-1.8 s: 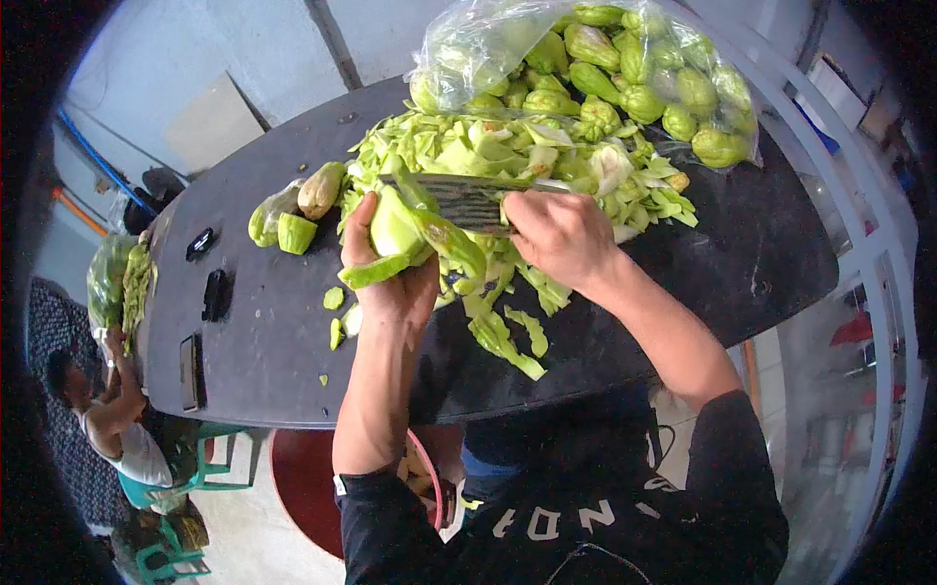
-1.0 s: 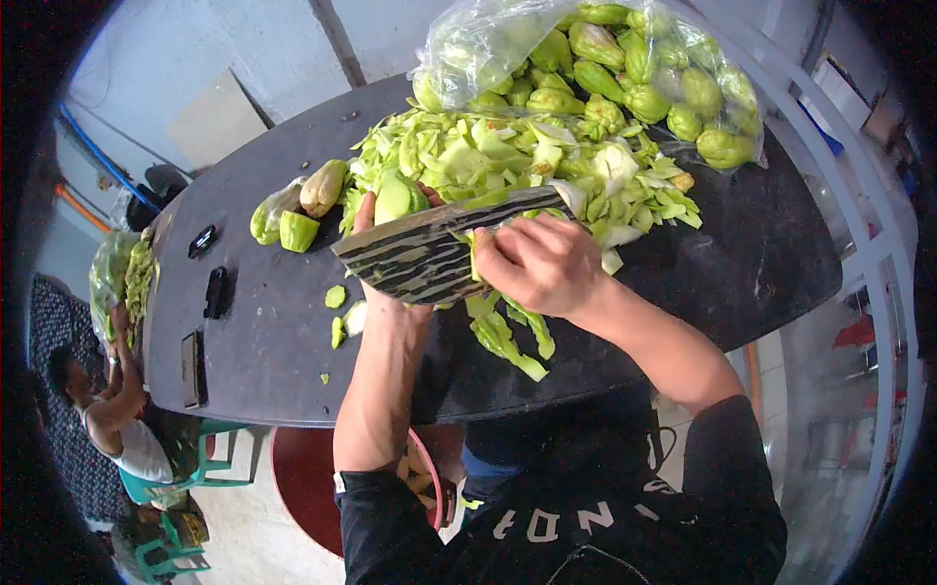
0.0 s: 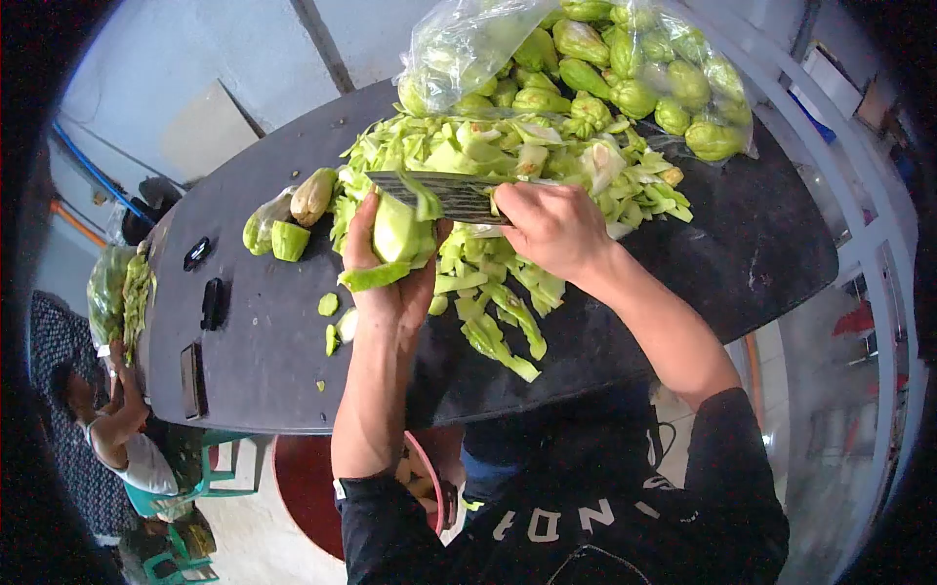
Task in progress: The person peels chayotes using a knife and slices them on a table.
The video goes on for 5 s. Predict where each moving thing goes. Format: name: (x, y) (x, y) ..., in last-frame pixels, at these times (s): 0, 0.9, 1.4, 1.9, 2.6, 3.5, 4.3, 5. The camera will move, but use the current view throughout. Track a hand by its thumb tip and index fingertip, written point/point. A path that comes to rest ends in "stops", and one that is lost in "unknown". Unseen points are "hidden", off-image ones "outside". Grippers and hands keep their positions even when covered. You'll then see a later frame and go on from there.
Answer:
cleaver with wooden handle: (460, 197) (419, 260) (451, 211) (451, 217) (433, 241) (416, 274) (440, 221) (479, 178)
peeled chayote: (401, 230) (379, 216) (383, 239) (385, 239) (369, 218) (375, 226) (371, 223) (400, 231)
left hand: (365, 197)/(394, 175) (338, 203)/(386, 194) (342, 205)/(380, 171) (353, 202)/(387, 174) (335, 207)/(376, 185) (337, 210)/(376, 185) (332, 210)/(374, 168) (350, 202)/(409, 178)
right hand: (507, 213)/(514, 213) (474, 254)/(474, 250) (497, 225)/(499, 217) (503, 225)/(508, 222) (488, 245)/(488, 238) (471, 260)/(470, 260) (500, 242)/(497, 231) (515, 215)/(522, 199)

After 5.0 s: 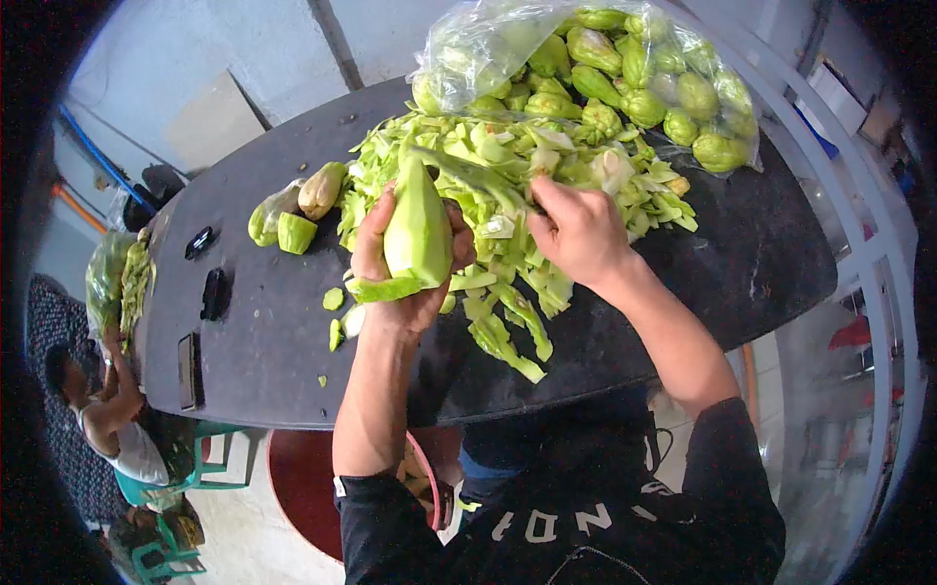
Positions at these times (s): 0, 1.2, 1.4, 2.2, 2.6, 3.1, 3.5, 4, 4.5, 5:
cleaver with wooden handle: (495, 178) (544, 163) (549, 155) (542, 147) (566, 134) (585, 98) (620, 83) (589, 108) (458, 179) (466, 172)
peeled chayote: (417, 227) (443, 210) (441, 217) (437, 237) (508, 269) (604, 316) (625, 293) (435, 148) (418, 170) (421, 173)
left hand: (369, 195)/(428, 174) (475, 220)/(474, 159) (520, 237)/(567, 198) (424, 206)/(408, 177) (444, 231)/(426, 191) (595, 336)/(612, 283) (629, 331)/(637, 279) (404, 130)/(454, 119) (389, 148)/(408, 140) (384, 153)/(401, 144)
right hand: (529, 217)/(537, 201) (573, 191)/(579, 179) (571, 191)/(580, 185) (572, 184)/(588, 171) (577, 165)/(596, 161) (583, 125)/(607, 144) (617, 115)/(633, 132) (597, 139)/(611, 150) (486, 222)/(505, 223) (489, 221)/(504, 220)

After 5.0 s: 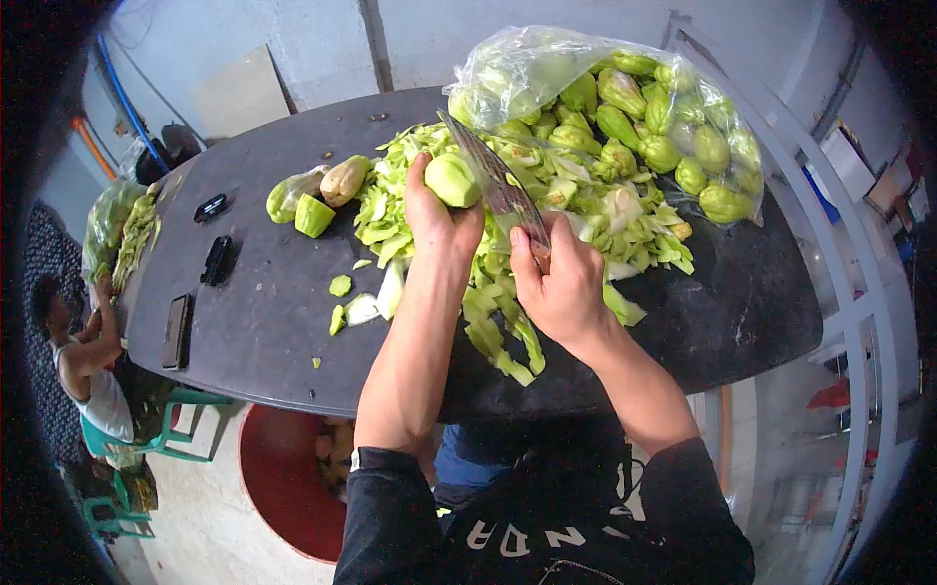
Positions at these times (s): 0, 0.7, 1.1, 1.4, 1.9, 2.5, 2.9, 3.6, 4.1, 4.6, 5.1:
cleaver with wooden handle: (501, 184) (477, 207) (488, 198) (481, 198) (495, 194) (512, 178) (527, 177) (503, 219) (565, 199) (625, 156) (549, 188)
peeled chayote: (451, 180) (446, 185) (464, 193) (452, 201) (468, 207) (487, 209) (511, 202) (492, 204) (474, 202) (467, 197) (454, 189)
peeled chayote half: hidden hidden hidden hidden hidden hidden hidden (526, 207) (583, 165) hidden hidden
left hand: (421, 154)/(438, 149) (414, 146)/(426, 144) (426, 145)/(440, 145) (413, 140)/(432, 151) (434, 161)/(460, 163) (430, 159)/(452, 161) (523, 203)/(522, 186) (472, 161)/(514, 169) (425, 173)/(468, 168) (409, 182)/(448, 176) (420, 181)/(451, 167)
right hand: (514, 231)/(528, 232) (500, 256)/(512, 253) (503, 246)/(519, 242) (506, 249)/(522, 246) (510, 246)/(527, 240) (518, 248)/(534, 222) (513, 250)/(524, 217) (509, 247)/(513, 239) (577, 181)/(582, 191) (641, 162)/(639, 171) (581, 190)/(576, 206)

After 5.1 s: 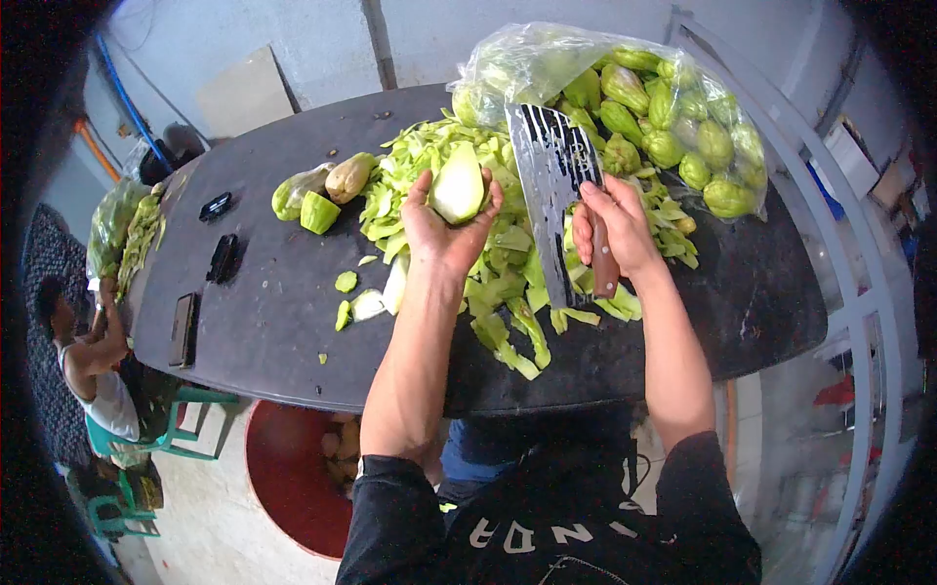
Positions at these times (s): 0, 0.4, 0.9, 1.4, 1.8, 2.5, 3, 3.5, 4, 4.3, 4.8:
cleaver with wooden handle: (553, 183) (520, 214) (527, 212) (530, 198) (530, 195) (453, 249) (454, 242) (453, 250) (457, 237) (459, 229) (502, 194)
peeled chayote: (458, 184) (442, 176) (453, 180) (480, 188) (483, 190) (414, 190) (414, 188) (413, 190) (433, 190) (446, 190) (453, 167)
left hand: (425, 177)/(456, 163) (409, 158)/(445, 136) (421, 153)/(456, 136) (441, 161)/(480, 149) (447, 158)/(490, 150) (362, 190)/(402, 156) (354, 195)/(403, 157) (356, 194)/(402, 161) (374, 194)/(426, 161) (386, 192)/(443, 162) (480, 178)/(442, 126)
right hand: (585, 184)/(580, 200) (547, 212)/(554, 233) (554, 211)/(558, 231) (553, 204)/(557, 229) (550, 207)/(554, 229) (501, 282)/(499, 267) (501, 278)/(500, 263) (499, 285)/(500, 272) (502, 277)/(505, 262) (503, 276)/(506, 259) (529, 242)/(541, 239)

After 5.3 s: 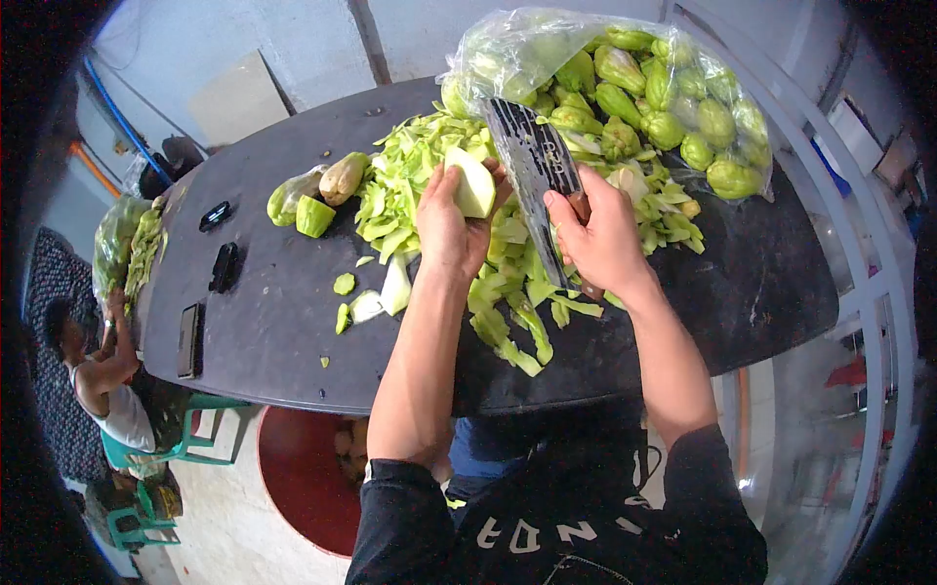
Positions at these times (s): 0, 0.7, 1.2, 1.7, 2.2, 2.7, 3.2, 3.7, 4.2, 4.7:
cleaver with wooden handle: (534, 175) (523, 154) (692, 106) (678, 130) (671, 131) (683, 136) (656, 143) (525, 170) (532, 191) (534, 196)
peeled chayote: (468, 183) (466, 172) (256, 390) hidden hidden hidden hidden hidden hidden hidden
peeled chayote half: (591, 211) (591, 211) (591, 211) (591, 211) (591, 211) (593, 187) (501, 164) (452, 150) (443, 161) (454, 167)
left hand: (450, 162)/(457, 148) (482, 171)/(464, 155) (258, 380)/(251, 362) (409, 450)/(408, 437) (519, 363)/(515, 326) (606, 219)/(608, 197) (465, 142)/(508, 144) (414, 132)/(454, 114) (405, 132)/(452, 121) (413, 137)/(459, 128)
right hand: (547, 200)/(561, 206) (563, 195)/(572, 190) (691, 137)/(702, 153) (679, 155)/(689, 170) (673, 161)/(686, 181) (687, 168)/(699, 179) (660, 174)/(674, 188) (548, 177)/(562, 195) (559, 197)/(573, 221) (554, 205)/(567, 221)

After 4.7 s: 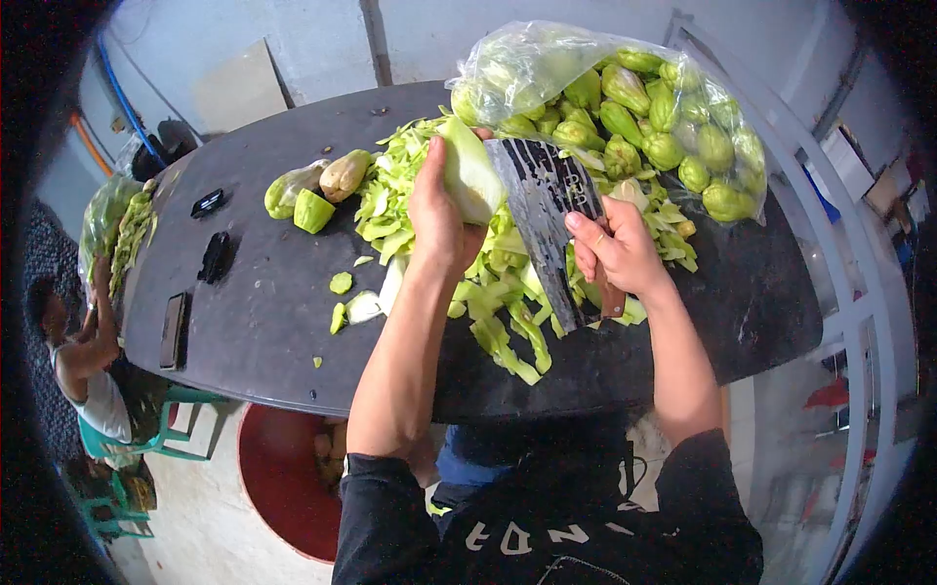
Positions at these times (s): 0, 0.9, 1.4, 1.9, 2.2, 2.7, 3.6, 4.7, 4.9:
cleaver with wooden handle: (548, 208) (552, 203) (508, 210) (446, 241) (457, 239) (461, 227) (513, 198) (523, 209) (571, 161)
peeled chayote half: (470, 173) (513, 205) (445, 178) (420, 185) (423, 183) (448, 187) (455, 181) (456, 182) (487, 188)
left hand: (433, 138)/(479, 134) (480, 158)/(518, 162) (393, 157)/(439, 136) (359, 181)/(405, 149) (362, 179)/(411, 147) (384, 180)/(439, 159) (428, 161)/(456, 143) (512, 199)/(505, 168) (514, 189)/(494, 158)
right hand: (567, 217)/(577, 234) (570, 212)/(575, 228) (530, 234)/(543, 231) (497, 281)/(495, 267) (504, 283)/(504, 269) (503, 273)/(507, 264) (523, 236)/(535, 237) (575, 236)/(580, 229) (604, 208)/(610, 203)

